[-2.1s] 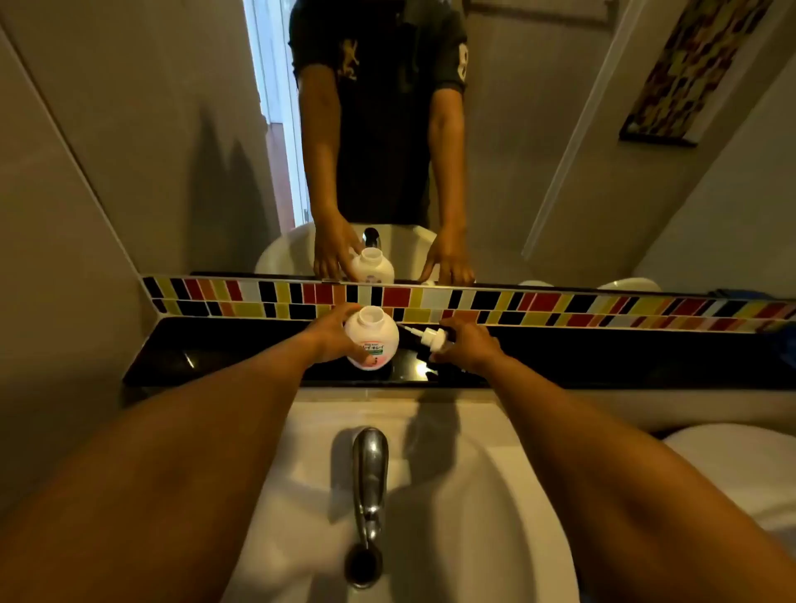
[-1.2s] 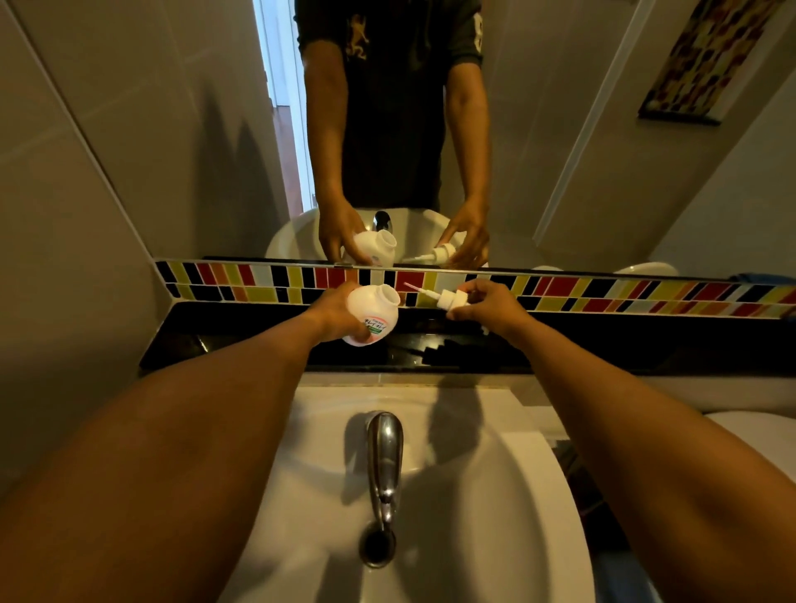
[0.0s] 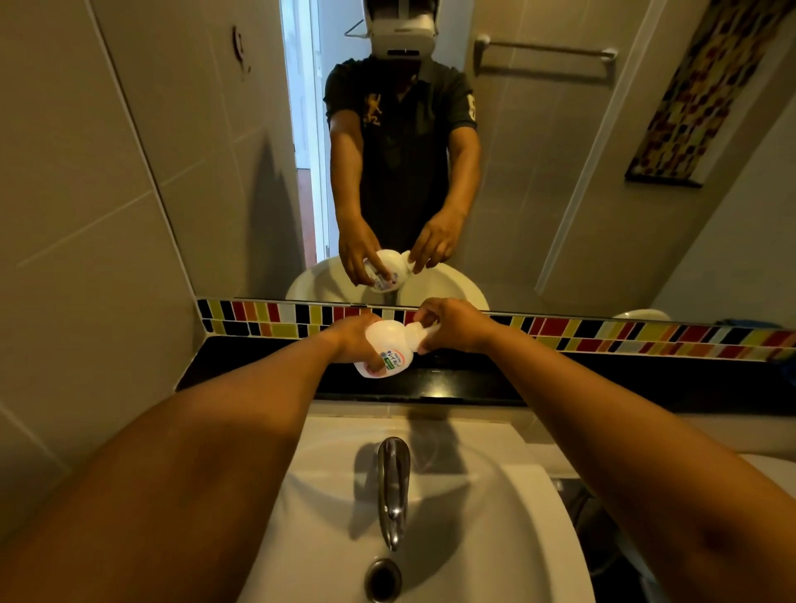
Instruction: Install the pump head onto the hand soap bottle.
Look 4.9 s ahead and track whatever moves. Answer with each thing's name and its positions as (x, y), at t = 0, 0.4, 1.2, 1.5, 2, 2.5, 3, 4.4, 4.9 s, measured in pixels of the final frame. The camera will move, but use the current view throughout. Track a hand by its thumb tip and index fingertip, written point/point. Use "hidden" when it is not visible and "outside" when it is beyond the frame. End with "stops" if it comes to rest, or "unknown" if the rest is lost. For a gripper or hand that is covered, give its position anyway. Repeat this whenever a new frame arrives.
white hand soap bottle: (387, 348) (389, 340) (398, 322) (395, 317) (393, 306) (390, 302) (382, 291) (393, 284) (406, 286)
white pump head: (424, 332) (433, 312) (450, 281) (443, 277) (443, 263) (441, 260) (435, 251) (462, 246) (470, 245)
left hand: (381, 371)/(381, 329) (389, 361)/(380, 326) (399, 335)/(392, 313) (395, 330)/(386, 307) (392, 320)/(383, 293) (389, 315)/(380, 288) (383, 305)/(374, 278) (384, 285)/(383, 277) (405, 296)/(397, 275)
right hand: (420, 350)/(416, 324) (418, 309)/(441, 281) (420, 284)/(428, 290) (422, 289)/(419, 289) (420, 284)/(418, 282) (417, 276)/(415, 277) (410, 271)/(408, 274) (426, 252)/(422, 270) (431, 244)/(433, 262)

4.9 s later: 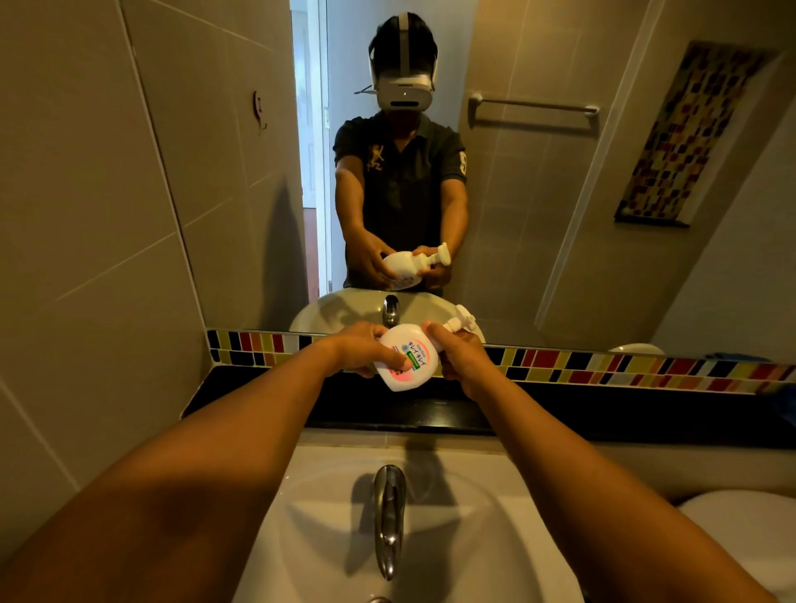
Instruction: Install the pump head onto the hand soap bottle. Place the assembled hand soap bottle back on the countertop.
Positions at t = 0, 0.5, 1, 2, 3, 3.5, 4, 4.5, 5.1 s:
white hand soap bottle: (407, 356) (412, 346) (400, 348) (411, 347) (411, 374) (403, 385) (401, 384) (404, 386) (401, 373)
white pump head: (454, 323) (458, 313) (424, 302) (419, 309) (415, 341) (406, 352) (405, 351) (409, 354) (406, 341)
left hand: (405, 362)/(399, 348) (414, 358)/(403, 333) (401, 359)/(388, 341) (409, 367)/(400, 330) (409, 391)/(402, 362) (401, 401)/(393, 375) (400, 402)/(392, 373) (391, 404)/(390, 374) (389, 391)/(386, 363)
right hand: (425, 323)/(427, 336) (430, 311)/(435, 317) (410, 355)/(414, 340) (418, 365)/(425, 330) (420, 320)/(409, 326) (411, 332)/(401, 337) (409, 330)/(400, 340) (426, 406)/(421, 380) (412, 388)/(414, 364)

